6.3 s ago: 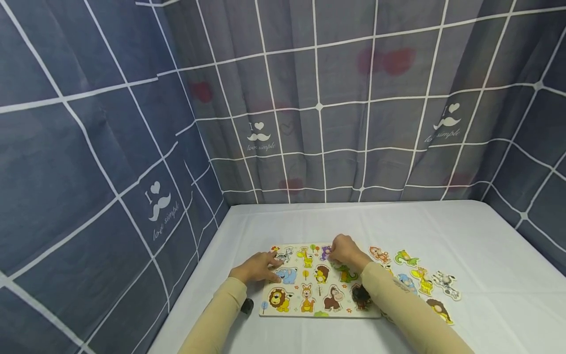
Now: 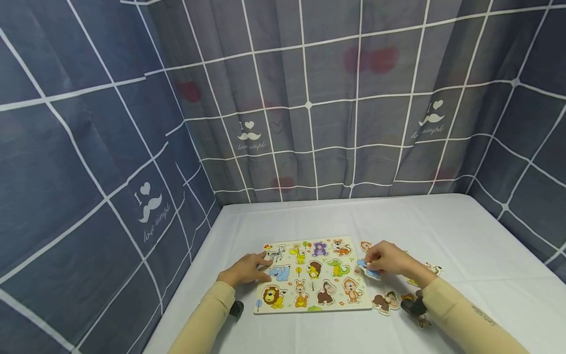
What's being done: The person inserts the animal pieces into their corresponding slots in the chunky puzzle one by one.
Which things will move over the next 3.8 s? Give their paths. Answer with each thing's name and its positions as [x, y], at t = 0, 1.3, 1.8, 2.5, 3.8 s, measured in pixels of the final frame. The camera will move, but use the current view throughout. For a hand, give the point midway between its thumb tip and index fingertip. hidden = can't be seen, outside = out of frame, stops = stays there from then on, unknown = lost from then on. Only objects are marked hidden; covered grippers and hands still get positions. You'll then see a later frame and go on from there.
blue elephant puzzle piece: [369, 268] [341, 266] [335, 266] [325, 267] [305, 272]
right hand: [367, 271] [338, 268] [331, 267] [323, 269] [302, 273]

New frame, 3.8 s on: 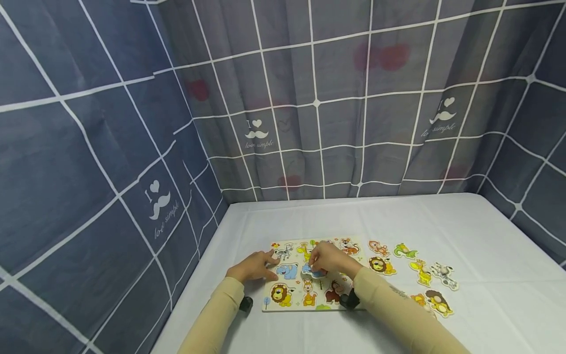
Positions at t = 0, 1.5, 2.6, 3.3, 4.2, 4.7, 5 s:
blue elephant puzzle piece: [313, 271] [295, 271] [288, 271] stops
right hand: [310, 272] [293, 271] [286, 272] stops

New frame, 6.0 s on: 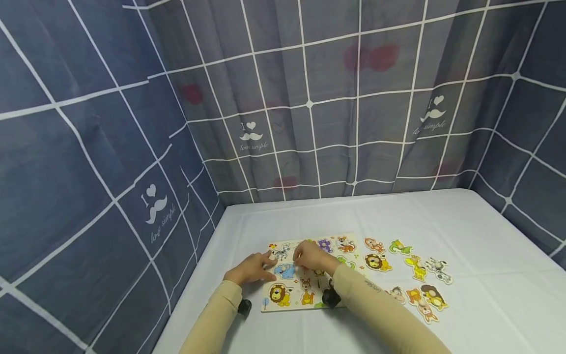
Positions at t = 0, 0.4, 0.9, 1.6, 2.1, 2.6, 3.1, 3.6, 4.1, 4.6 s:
right hand: [291, 266] [300, 267] [310, 263] [327, 261] [343, 255] [359, 257] [377, 256] [393, 257] [408, 259] [421, 262]

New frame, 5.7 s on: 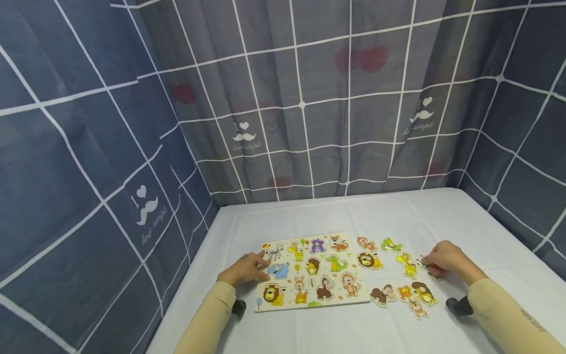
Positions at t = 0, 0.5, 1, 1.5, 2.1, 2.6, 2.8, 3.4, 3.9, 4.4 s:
black-and-white zebra puzzle piece: [426, 265] [427, 265] [426, 267] [424, 265] [421, 263] [416, 261] [412, 259] [401, 257] [384, 255] [370, 254]
right hand: [430, 266] [431, 267] [427, 268] [427, 267] [425, 264] [420, 259] [415, 258] [405, 256] [387, 254] [372, 253]

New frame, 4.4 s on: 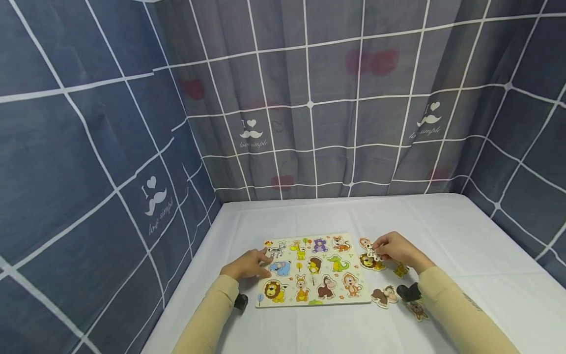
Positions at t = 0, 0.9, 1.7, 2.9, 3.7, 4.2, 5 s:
black-and-white zebra puzzle piece: [373, 254] [355, 253] [343, 251] [323, 251] [308, 252] [300, 253] [288, 254]
right hand: [375, 254] [356, 254] [344, 250] [322, 250] [308, 252] [300, 253] [291, 254]

